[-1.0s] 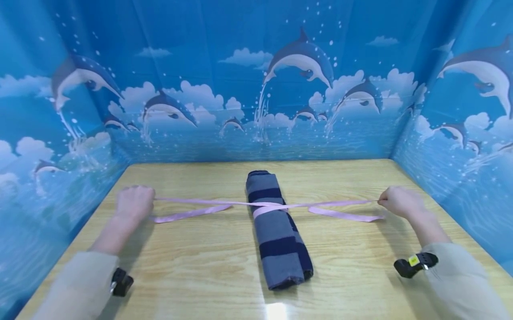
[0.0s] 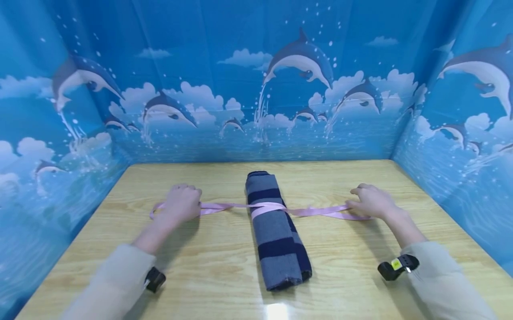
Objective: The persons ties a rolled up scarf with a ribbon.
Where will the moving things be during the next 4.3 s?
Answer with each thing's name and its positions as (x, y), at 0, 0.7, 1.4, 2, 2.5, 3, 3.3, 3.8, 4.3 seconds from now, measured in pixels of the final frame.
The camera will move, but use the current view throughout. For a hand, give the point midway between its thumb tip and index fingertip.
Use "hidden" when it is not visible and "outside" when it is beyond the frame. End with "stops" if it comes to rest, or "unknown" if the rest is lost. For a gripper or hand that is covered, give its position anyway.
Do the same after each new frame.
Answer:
left hand: (195, 204) (244, 206) (249, 212) (252, 207) (247, 205) (236, 204) (227, 206) (224, 205) (222, 191)
right hand: (348, 198) (313, 204) (298, 216) (302, 214) (304, 211) (308, 204) (311, 200) (312, 196) (313, 192)

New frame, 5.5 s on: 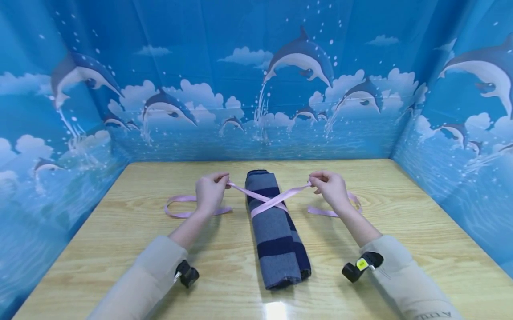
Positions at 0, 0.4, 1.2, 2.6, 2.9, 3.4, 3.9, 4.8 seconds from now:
pink ribbon: (270, 203) (271, 201) (270, 199) (269, 200) (270, 199) (269, 198) (268, 197) (265, 194)
left hand: (228, 175) (231, 171) (238, 166) (257, 159) (262, 162) (265, 163) (268, 164) (268, 166)
right hand: (310, 177) (309, 168) (303, 163) (282, 169) (276, 170) (270, 171) stops

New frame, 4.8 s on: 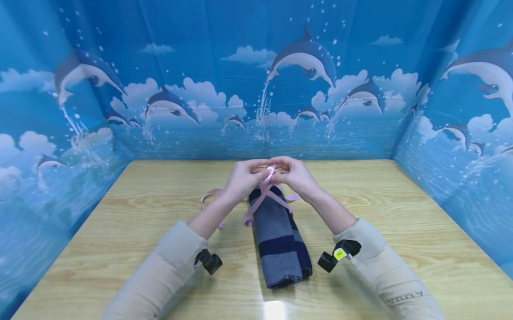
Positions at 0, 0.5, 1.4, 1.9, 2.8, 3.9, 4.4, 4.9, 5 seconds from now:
left hand: (271, 165) (271, 168) (266, 168) (266, 167) (266, 165) (265, 170) (264, 173) stops

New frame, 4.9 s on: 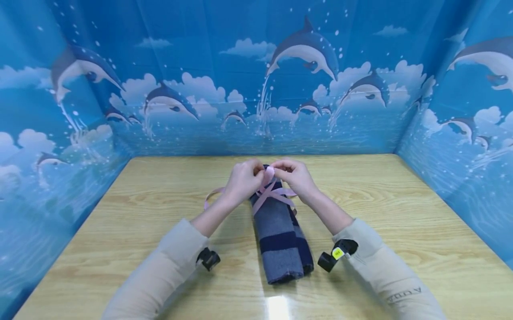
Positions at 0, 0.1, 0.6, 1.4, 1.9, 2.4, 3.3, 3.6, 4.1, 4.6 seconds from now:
left hand: (263, 171) (263, 171) (263, 170) (263, 171) (260, 173) (258, 174) (253, 174) (252, 173) stops
right hand: (270, 168) (270, 169) (272, 169) (271, 175) (282, 179) (295, 178) (315, 174) (321, 174) (330, 176) (336, 174)

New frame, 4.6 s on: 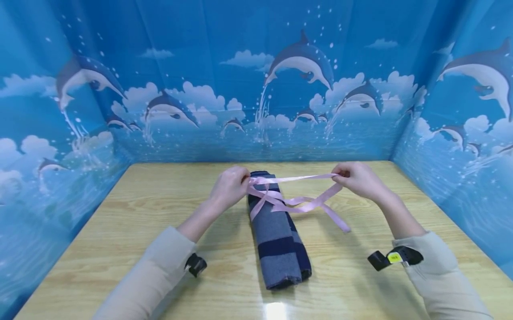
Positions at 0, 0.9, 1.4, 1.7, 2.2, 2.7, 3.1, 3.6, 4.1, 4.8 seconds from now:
pink ribbon: (267, 195) (267, 192) (265, 193) (266, 195) (266, 198) (267, 201) stops
left hand: (248, 178) (237, 185) (225, 189) (222, 192) (217, 197) (208, 205) (207, 209) (206, 210) (205, 200) (185, 183)
right hand: (332, 178) (352, 175) (359, 179) (363, 181) (368, 186) (373, 191) (375, 195) (377, 196) (377, 193) (380, 188)

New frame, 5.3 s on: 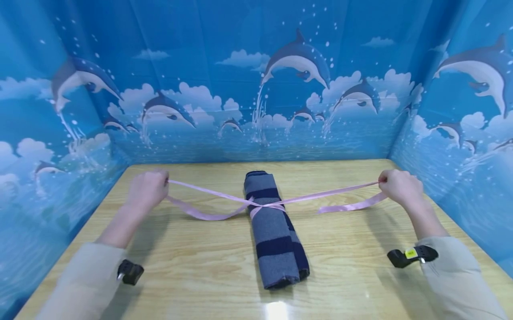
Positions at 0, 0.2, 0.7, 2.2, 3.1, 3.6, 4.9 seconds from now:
left hand: (161, 183) (155, 182) (155, 193) (243, 211) (235, 196) (232, 205) (233, 214)
right hand: (381, 184) (381, 183) (375, 189) (297, 213) (301, 200) (305, 202) (305, 204)

